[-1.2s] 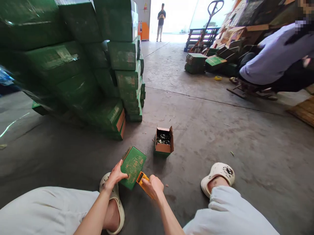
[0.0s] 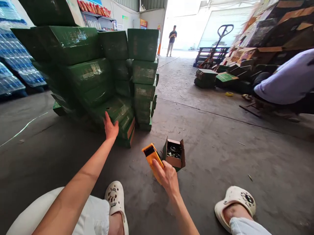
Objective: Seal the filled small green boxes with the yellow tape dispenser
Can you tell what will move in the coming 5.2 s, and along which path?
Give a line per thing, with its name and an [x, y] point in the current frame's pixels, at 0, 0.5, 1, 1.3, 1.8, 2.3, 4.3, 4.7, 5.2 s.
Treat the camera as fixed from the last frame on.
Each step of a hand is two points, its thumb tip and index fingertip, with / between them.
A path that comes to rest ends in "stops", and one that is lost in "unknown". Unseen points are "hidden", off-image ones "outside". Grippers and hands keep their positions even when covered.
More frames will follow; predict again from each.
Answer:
yellow tape dispenser: [155, 163] [175, 200] [200, 208] [204, 206] [196, 228] [181, 199] [176, 196] [174, 195] [173, 193]
small green cardboard box: [174, 155] [174, 155] [172, 162] [159, 200] [157, 216] [155, 202] stops
right hand: [154, 160]/[159, 171] [178, 195]/[174, 211] [205, 206]/[193, 213] [201, 205]/[196, 212] [186, 227]/[188, 231] [173, 202]/[175, 203] [167, 200]/[173, 200] [166, 203]/[173, 201] [165, 201]/[172, 199]

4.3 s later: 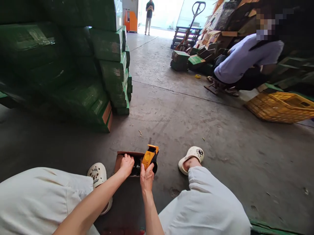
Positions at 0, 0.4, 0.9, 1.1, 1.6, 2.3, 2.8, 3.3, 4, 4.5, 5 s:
left hand: [130, 163]/[132, 160] [129, 165]/[132, 162] [130, 163]/[134, 162] [124, 162]/[129, 160] [120, 169]/[120, 166] [126, 164]/[130, 160] [125, 166]/[129, 164] [126, 167]/[129, 162] [126, 163]/[131, 161] [121, 161]/[115, 153] [124, 160]/[116, 154]
right hand: [142, 162]/[148, 162] [143, 165]/[149, 163] [142, 164]/[148, 161] [139, 165]/[147, 161] [139, 166]/[145, 160] [139, 164]/[145, 160] [139, 165]/[145, 160] [139, 165]/[145, 160] [139, 165]/[145, 160] [149, 163]/[153, 163] [142, 163]/[149, 161]

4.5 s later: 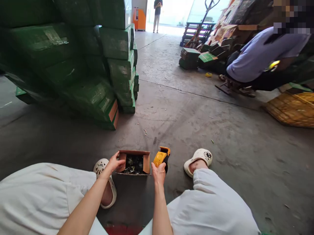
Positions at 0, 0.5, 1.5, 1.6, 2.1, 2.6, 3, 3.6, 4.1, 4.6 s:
yellow tape dispenser: [161, 159] [154, 157] [154, 157] [154, 157] [148, 153] [138, 143] [141, 143] [151, 155] [150, 156] [148, 155]
small green cardboard box: [133, 163] [133, 163] [132, 167] [132, 166] [133, 166] [135, 166] [136, 165] [141, 162] stops
left hand: [126, 159]/[120, 151] [129, 158]/[121, 152] [126, 163]/[122, 154] stops
right hand: [153, 163]/[158, 163] [147, 163]/[154, 161] [147, 164]/[153, 162] [148, 163]/[153, 162] [142, 159]/[150, 158] [135, 150]/[138, 147] [137, 150]/[141, 146] [153, 154]/[152, 161] [149, 157]/[150, 162] [147, 154]/[148, 160]

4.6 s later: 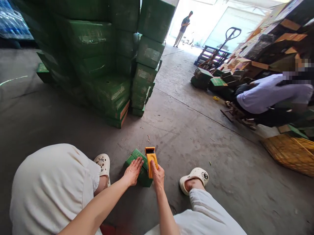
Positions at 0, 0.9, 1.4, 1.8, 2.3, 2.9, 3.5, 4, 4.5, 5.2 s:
yellow tape dispenser: [152, 162] [145, 162] [142, 162] [142, 163] [144, 165] [143, 163] [143, 165] [143, 165] [144, 166] hidden
left hand: [135, 181]/[144, 161] [139, 148]/[137, 153] [137, 151]/[134, 153] [131, 148]/[130, 149] [122, 144]/[122, 145] [129, 154]/[129, 152] [129, 148]/[127, 146] [130, 151]/[131, 147] [132, 170]/[139, 151] [133, 167]/[141, 153]
right hand: [152, 160]/[150, 166] [146, 160]/[147, 167] [143, 158]/[144, 165] [142, 161]/[143, 169] [143, 162]/[148, 170] [142, 160]/[145, 168] [142, 162]/[145, 170] [141, 162]/[144, 169] [143, 165]/[148, 172] unknown

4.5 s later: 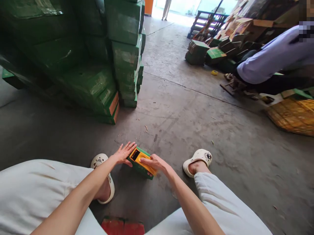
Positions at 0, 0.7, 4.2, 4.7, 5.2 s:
yellow tape dispenser: [143, 161] hidden [152, 166] [153, 165] [157, 160]
small green cardboard box: [141, 164] [144, 164] [127, 155] [127, 155] [132, 160]
left hand: [133, 166]/[137, 146] [133, 163]/[139, 148] [129, 168]/[136, 148] [124, 146]/[118, 138] unknown

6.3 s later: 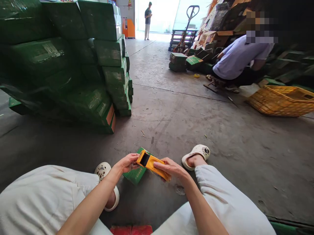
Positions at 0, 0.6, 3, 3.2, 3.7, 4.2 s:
yellow tape dispenser: [153, 164] [165, 177] [152, 154] [157, 157] [167, 162] [154, 160]
small green cardboard box: [136, 167] [136, 167] [138, 155] [141, 151] [140, 152] [137, 150]
left hand: [142, 157]/[141, 158] [126, 151]/[123, 154] [137, 163]/[134, 146] [139, 160]/[136, 144] [136, 159]/[134, 144] [131, 152]/[128, 142]
right hand: [153, 164]/[157, 171] [161, 174]/[170, 180] [144, 155]/[154, 158] unknown

